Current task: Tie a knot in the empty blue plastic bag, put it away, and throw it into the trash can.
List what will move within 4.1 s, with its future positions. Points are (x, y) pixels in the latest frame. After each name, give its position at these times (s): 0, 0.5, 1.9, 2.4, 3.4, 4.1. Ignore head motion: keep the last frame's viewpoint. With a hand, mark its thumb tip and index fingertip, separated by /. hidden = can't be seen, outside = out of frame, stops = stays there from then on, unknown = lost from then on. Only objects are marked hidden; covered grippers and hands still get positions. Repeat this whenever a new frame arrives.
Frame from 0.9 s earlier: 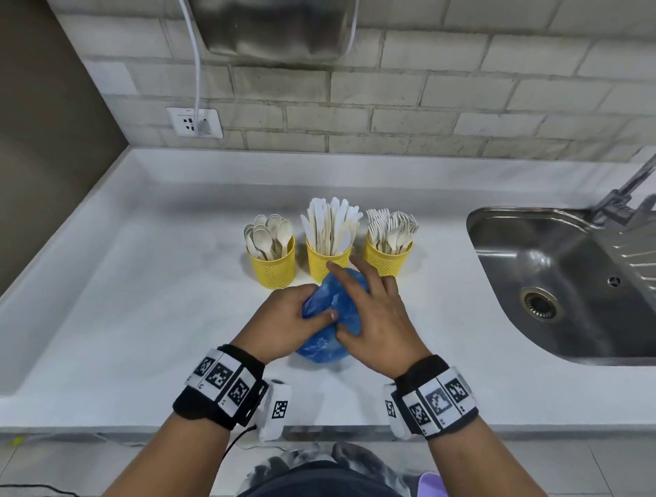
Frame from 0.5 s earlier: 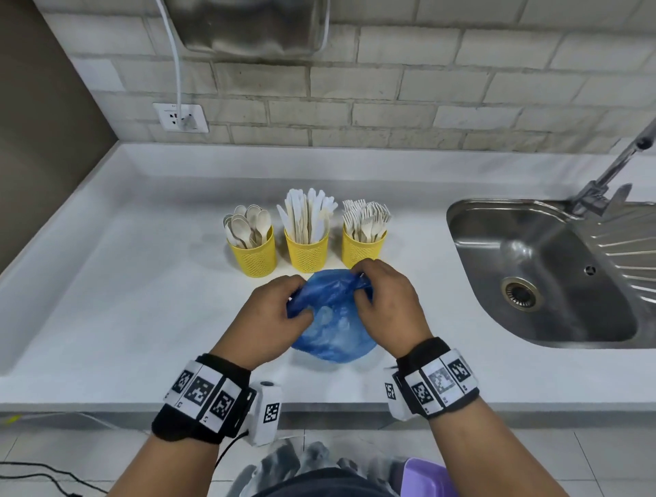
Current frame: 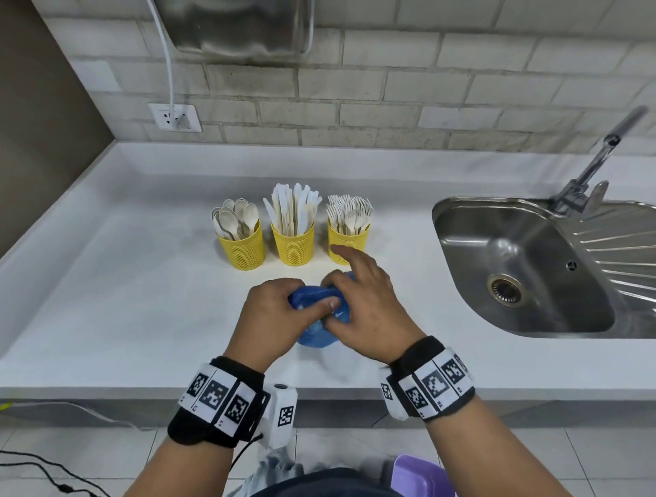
blue plastic bag: (317, 313) (338, 305) (325, 275) (364, 253) (353, 266) (320, 263)
left hand: (330, 300)/(302, 314) (342, 293)/(337, 299) (311, 230)/(314, 232) (368, 297)/(375, 292) (355, 302)/(362, 299) (303, 263)/(310, 283)
right hand: (326, 315)/(324, 290) (327, 333)/(329, 249) (336, 310)/(345, 315) (395, 218)/(381, 210) (377, 235)/(362, 232) (343, 284)/(343, 283)

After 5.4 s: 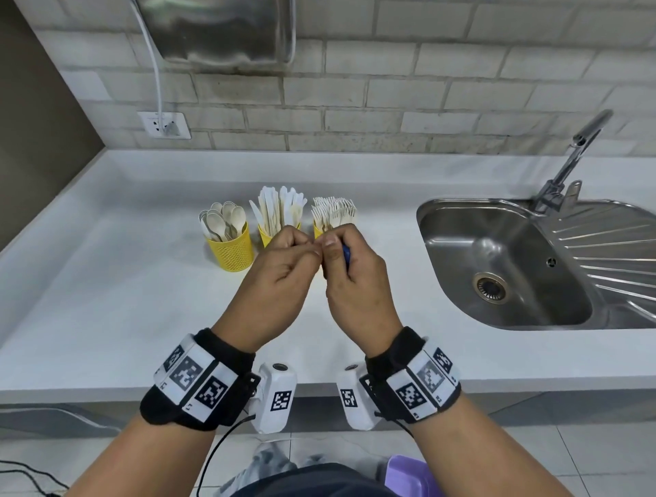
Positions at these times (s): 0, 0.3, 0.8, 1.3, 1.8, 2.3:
blue plastic bag: (345, 254) (326, 252) (312, 259) (337, 258) (312, 278) hidden
left hand: (319, 250)/(329, 275) (322, 262)/(334, 268) (324, 271)/(299, 257) (339, 285)/(344, 275) (314, 281)/(317, 271) (277, 322)/(291, 304)
right hand: (328, 235)/(324, 250) (337, 231)/(331, 254) (330, 241)/(327, 263) (334, 239)/(324, 243) (321, 253)/(309, 263) (310, 271)/(295, 296)

